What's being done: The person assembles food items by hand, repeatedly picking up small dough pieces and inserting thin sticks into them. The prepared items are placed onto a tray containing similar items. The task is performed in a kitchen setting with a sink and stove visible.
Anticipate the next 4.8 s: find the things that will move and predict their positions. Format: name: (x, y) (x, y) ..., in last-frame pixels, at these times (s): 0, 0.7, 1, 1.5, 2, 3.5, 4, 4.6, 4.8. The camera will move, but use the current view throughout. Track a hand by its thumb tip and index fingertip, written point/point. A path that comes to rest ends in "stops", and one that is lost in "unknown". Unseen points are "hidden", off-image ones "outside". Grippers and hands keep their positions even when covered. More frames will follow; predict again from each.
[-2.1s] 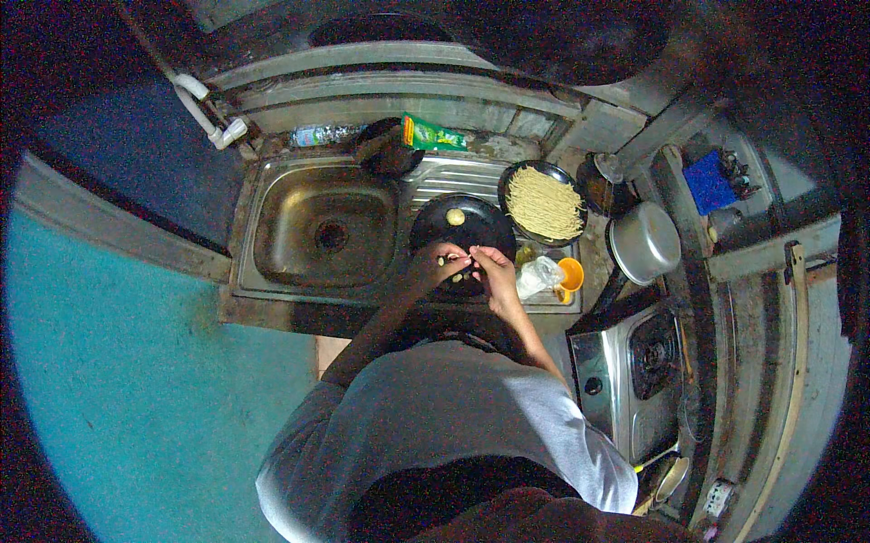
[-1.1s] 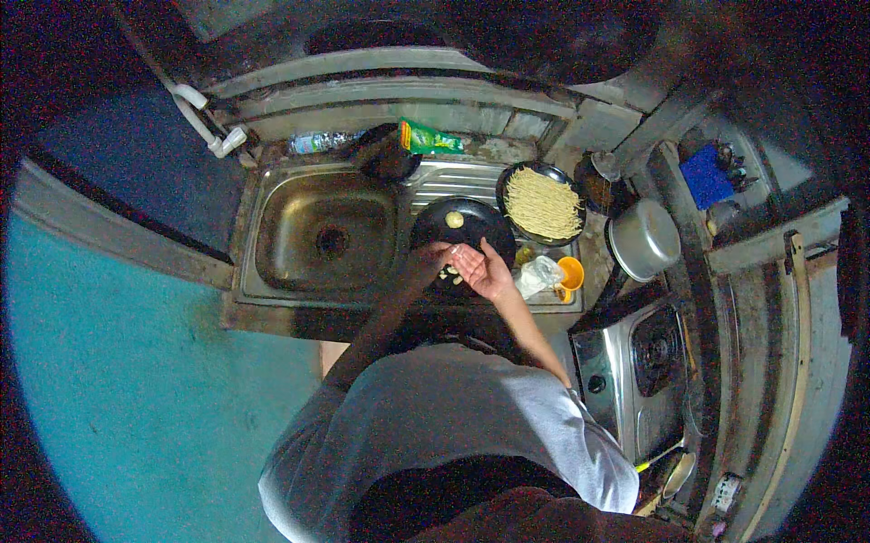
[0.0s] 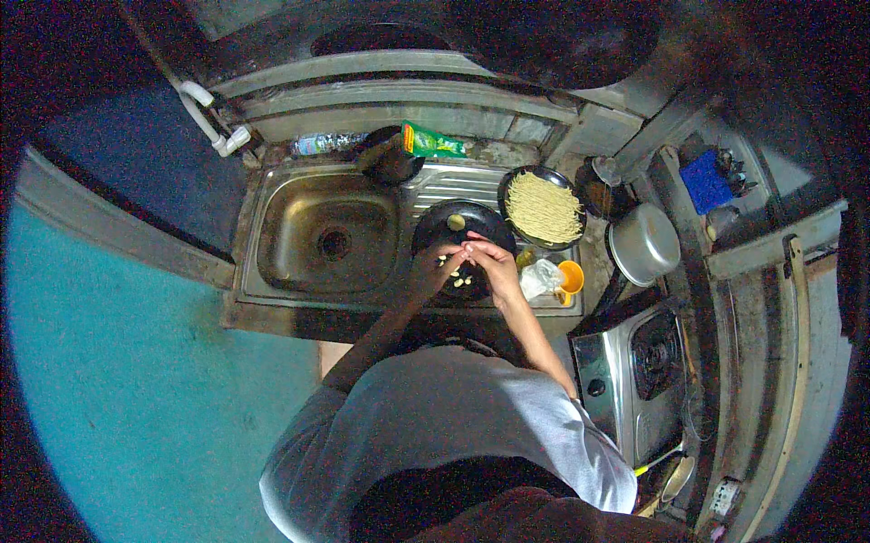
pale yellow dough strip: (465, 248) (468, 259) (467, 267) (473, 258) (548, 194) hidden hidden hidden hidden
left hand: (466, 260)/(464, 253) (464, 265)/(472, 251) (463, 275)/(467, 254) (465, 273)/(463, 255) (453, 274)/(449, 254) (426, 257)/(422, 249) (432, 237)/(441, 236) (463, 234)/(477, 223) (424, 219)/(437, 214)
right hand: (471, 248)/(465, 246) (476, 254)/(467, 258) (476, 258)/(470, 256) (488, 246)/(484, 245) (547, 195)/(546, 192) (482, 271)/(482, 275) (456, 261)/(453, 257) (489, 215)/(473, 212) (439, 258)/(440, 231)

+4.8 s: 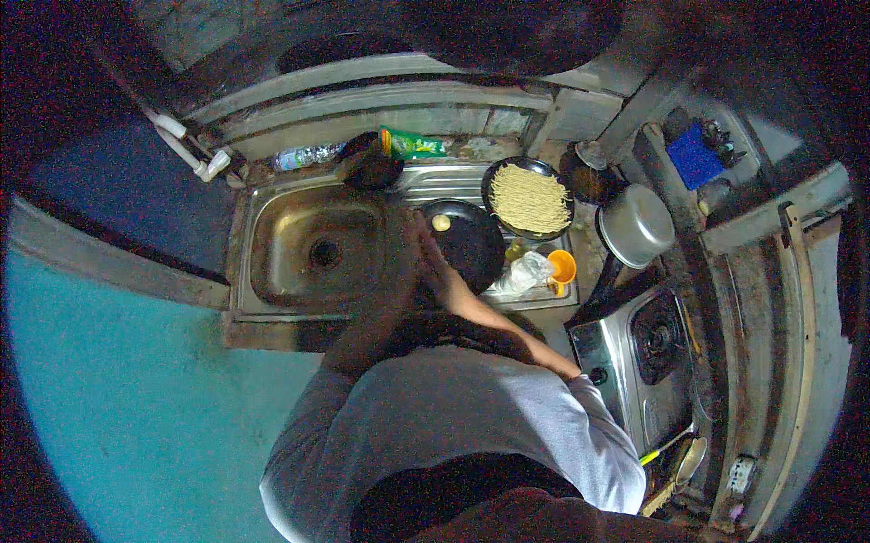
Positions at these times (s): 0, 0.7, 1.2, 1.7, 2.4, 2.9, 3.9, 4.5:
pale yellow dough strip: (441, 253) (450, 250) (454, 249) (453, 254) (447, 261) (448, 268) (457, 265) (448, 270)
left hand: (410, 222)/(423, 215) (444, 254)/(451, 250) (442, 258)/(449, 257) (451, 267)/(450, 270) (446, 270)/(450, 267) (448, 277)/(446, 269) (447, 276)/(449, 274) (445, 274)/(444, 267)
right hand: (425, 259)/(424, 233) (455, 246)/(452, 245) (459, 247)/(454, 244) (464, 245)/(459, 240) (463, 250)/(454, 257) (456, 260)/(450, 261) (470, 257)/(466, 255) (458, 266)/(454, 265)

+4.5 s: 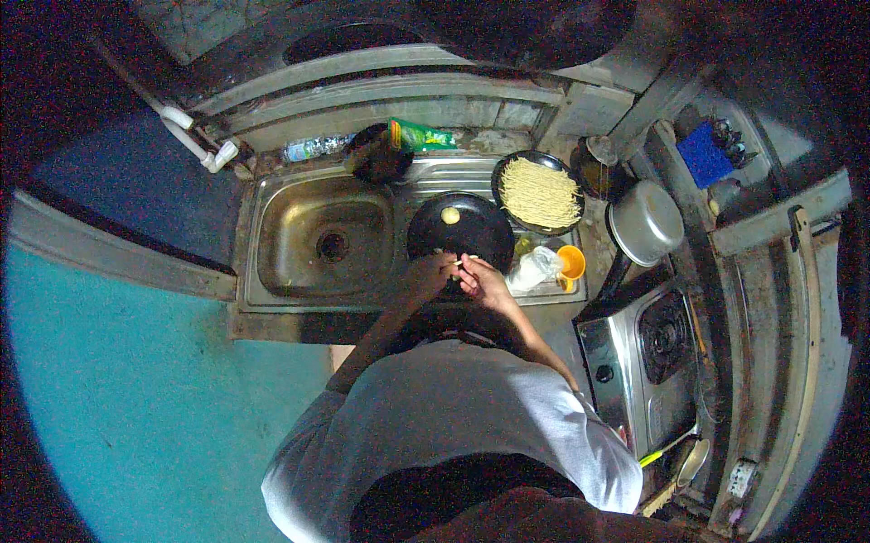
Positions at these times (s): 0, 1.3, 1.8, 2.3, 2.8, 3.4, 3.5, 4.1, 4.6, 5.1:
pale yellow dough strip: (458, 263) (460, 263) (462, 258) (475, 255) (476, 259) (474, 254) (473, 254) (467, 256) (461, 261) (473, 252)
left hand: (455, 267)/(453, 260) (459, 271)/(457, 263) (454, 275)/(448, 262) (476, 265)/(476, 258) (464, 260)/(466, 263) (465, 268)/(464, 266) (466, 264)/(463, 262) (462, 256)/(467, 262) (464, 273)/(467, 253) (453, 261)/(455, 253)
right hand: (467, 259)/(464, 258) (469, 253)/(468, 253) (479, 245)/(477, 245) (485, 247)/(484, 247) (488, 247)/(483, 252) (488, 240)/(476, 242) (484, 241)/(473, 243) (481, 243)/(469, 251) (468, 257)/(463, 262) (470, 260)/(470, 251)

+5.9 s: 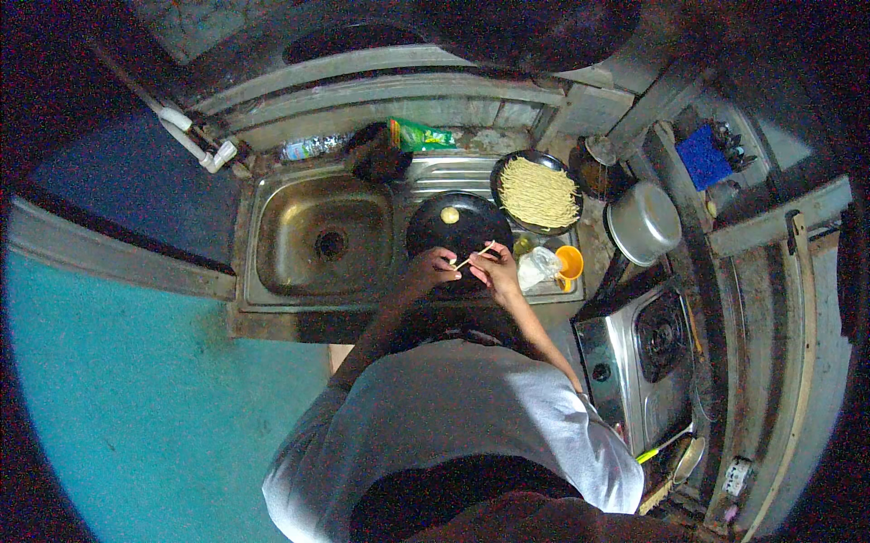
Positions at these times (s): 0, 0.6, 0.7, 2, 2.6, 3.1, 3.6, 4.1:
pale yellow dough strip: (473, 257) (475, 254) (475, 255) (476, 253) (523, 204) (531, 170) hidden hidden
left hand: (457, 278)/(453, 258) (449, 272)/(449, 264) (450, 272)/(448, 261) (460, 273)/(462, 267) (452, 280)/(450, 267) (445, 275)/(440, 263) (438, 275)/(435, 264) (426, 260)/(420, 250)
right hand: (477, 256)/(487, 244) (487, 247)/(485, 239) (486, 247)/(484, 239) (496, 237)/(489, 231) (527, 196)/(522, 195) (547, 161)/(548, 161) (561, 196)/(568, 199) (525, 211)/(526, 206)

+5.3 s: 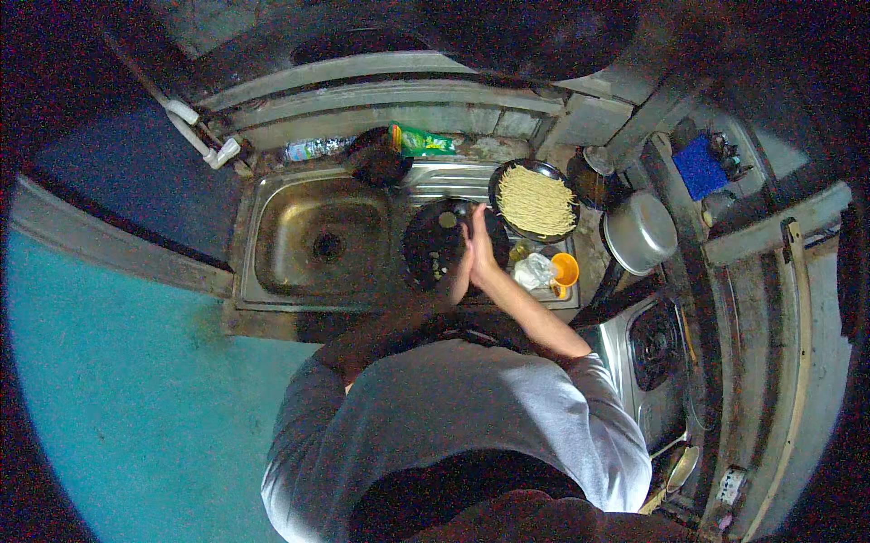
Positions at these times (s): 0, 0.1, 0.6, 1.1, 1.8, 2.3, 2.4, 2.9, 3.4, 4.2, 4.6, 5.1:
pale yellow dough strip: hidden hidden hidden (479, 252) (458, 259) (465, 255) (465, 254) (454, 263) (461, 263) (460, 264) (457, 269) (445, 268)
left hand: (459, 242)/(466, 228) (462, 254)/(468, 240) (428, 210)/(444, 200) (471, 263)/(474, 255) (455, 261)/(456, 262) (457, 267)/(459, 267) (458, 269)/(460, 269) (454, 268)/(450, 252) (457, 271)/(451, 255) (453, 271)/(455, 271) (451, 277)/(453, 277) (432, 251)/(441, 251)
right hand: (485, 208)/(472, 208) (495, 188)/(470, 191) (452, 240)/(441, 225) (501, 214)/(484, 213) (469, 250)/(464, 248) (479, 243)/(473, 239) (480, 242)/(473, 240) (467, 256)/(456, 263) (470, 256)/(465, 254) (461, 260)/(455, 254) (465, 261)/(459, 257) (465, 260)/(450, 268)

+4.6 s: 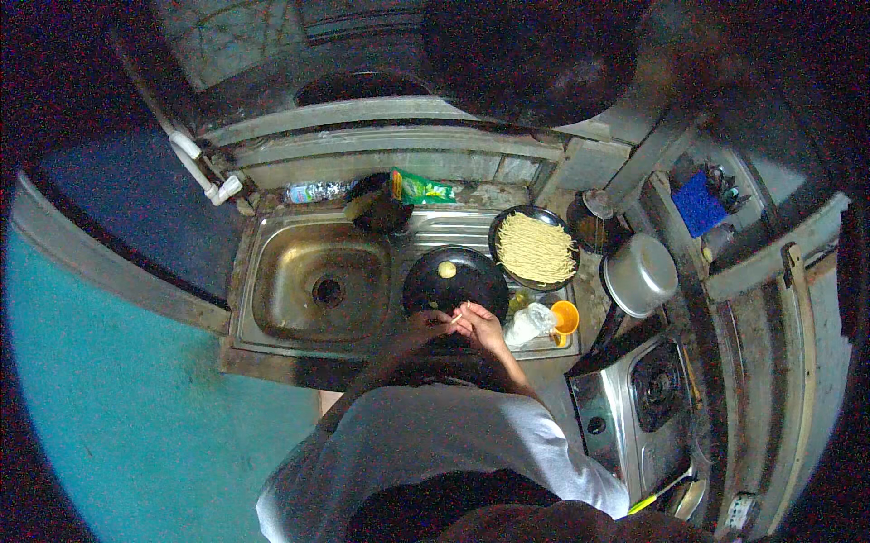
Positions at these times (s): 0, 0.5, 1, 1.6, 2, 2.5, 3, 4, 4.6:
left hand: (451, 326)/(453, 326) (432, 300)/(441, 300) (450, 326)/(441, 319) (447, 331)/(446, 329) (449, 331)/(444, 322) (450, 334)/(440, 320) (456, 333)/(451, 318) (455, 330)/(449, 312) (450, 327)/(445, 322)
right hand: (465, 310)/(459, 306) (465, 309)/(450, 316) (456, 318)/(445, 323) (461, 319)/(456, 314) (460, 320)/(459, 305) (469, 313)/(476, 294) (459, 317)/(465, 299) (459, 316)/(458, 314) (477, 308)/(473, 304)

